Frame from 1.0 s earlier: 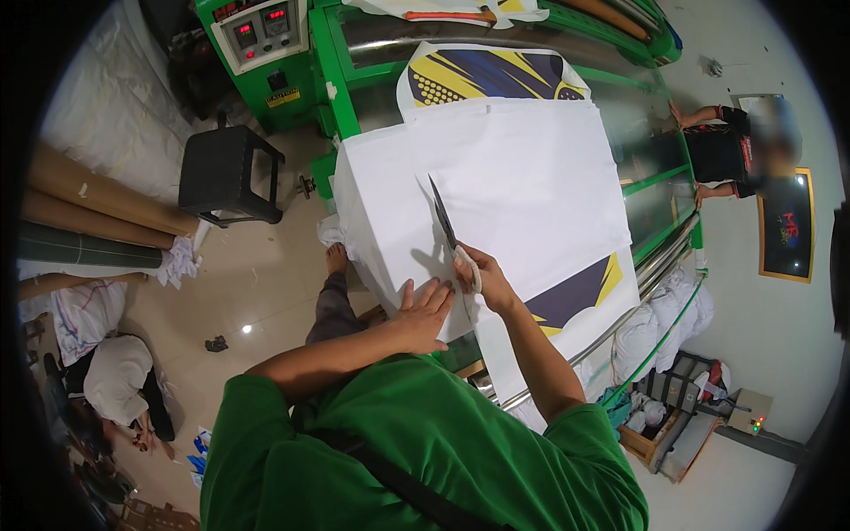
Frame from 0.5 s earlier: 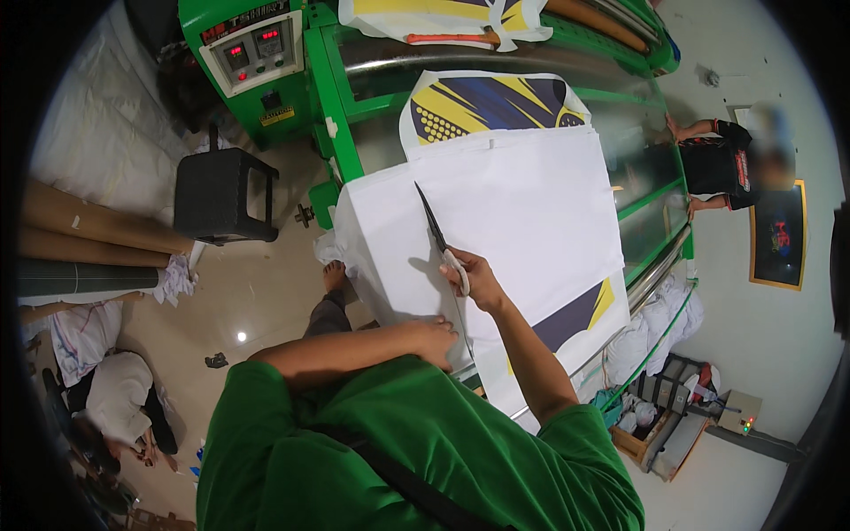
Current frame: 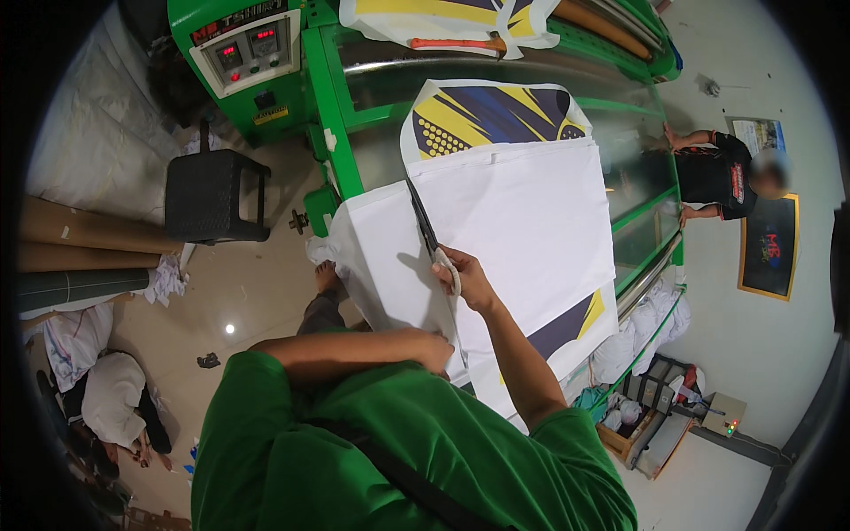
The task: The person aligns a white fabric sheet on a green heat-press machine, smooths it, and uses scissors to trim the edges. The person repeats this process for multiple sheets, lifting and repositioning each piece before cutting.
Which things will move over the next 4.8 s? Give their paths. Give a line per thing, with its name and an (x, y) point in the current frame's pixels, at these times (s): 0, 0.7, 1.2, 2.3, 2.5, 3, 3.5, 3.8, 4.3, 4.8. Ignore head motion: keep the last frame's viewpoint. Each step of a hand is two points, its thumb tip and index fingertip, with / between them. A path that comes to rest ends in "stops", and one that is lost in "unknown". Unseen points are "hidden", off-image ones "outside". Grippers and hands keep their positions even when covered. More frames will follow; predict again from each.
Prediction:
white-handled scissors: (433, 244) (406, 217) hidden (418, 240) stops
white fabric offcut strip: (386, 265) (370, 265) (501, 411) (476, 502) (475, 482) (464, 480) stops
left hand: (442, 384)/(443, 352) (406, 363)/(417, 356) (539, 404)/(548, 397) outside/(458, 526) (425, 482)/(443, 481) (427, 475)/(436, 466) (413, 460)/(409, 445) outside outside outside
right hand: (431, 265)/(431, 248) (408, 260)/(408, 233) (444, 417)/(430, 388) (505, 487)/(489, 475) (467, 493)/(468, 483) (454, 487)/(461, 484) (430, 456)/(437, 461) (387, 428)/(393, 428) (374, 414)/(382, 408) (343, 397)/(350, 394)

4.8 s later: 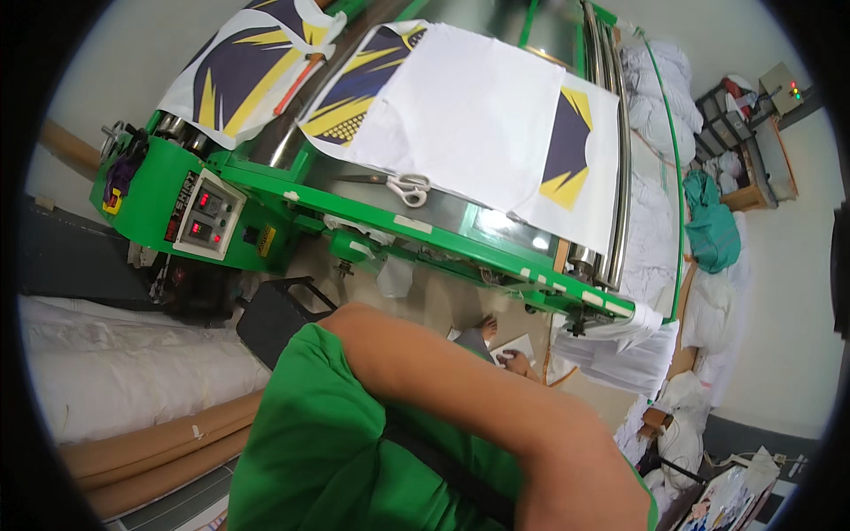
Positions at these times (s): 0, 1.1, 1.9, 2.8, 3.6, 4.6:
left hand: outside/(632, 530) (531, 506)/(545, 500) (375, 225)/(374, 217) (340, 185)/(312, 158) (338, 185)/(313, 159) (325, 193)/(305, 168)
right hand: (495, 355)/(502, 351) (489, 351)/(500, 346) (438, 280)/(442, 285) (535, 238)/(574, 234) (533, 236)/(572, 234) (483, 314)/(489, 316)

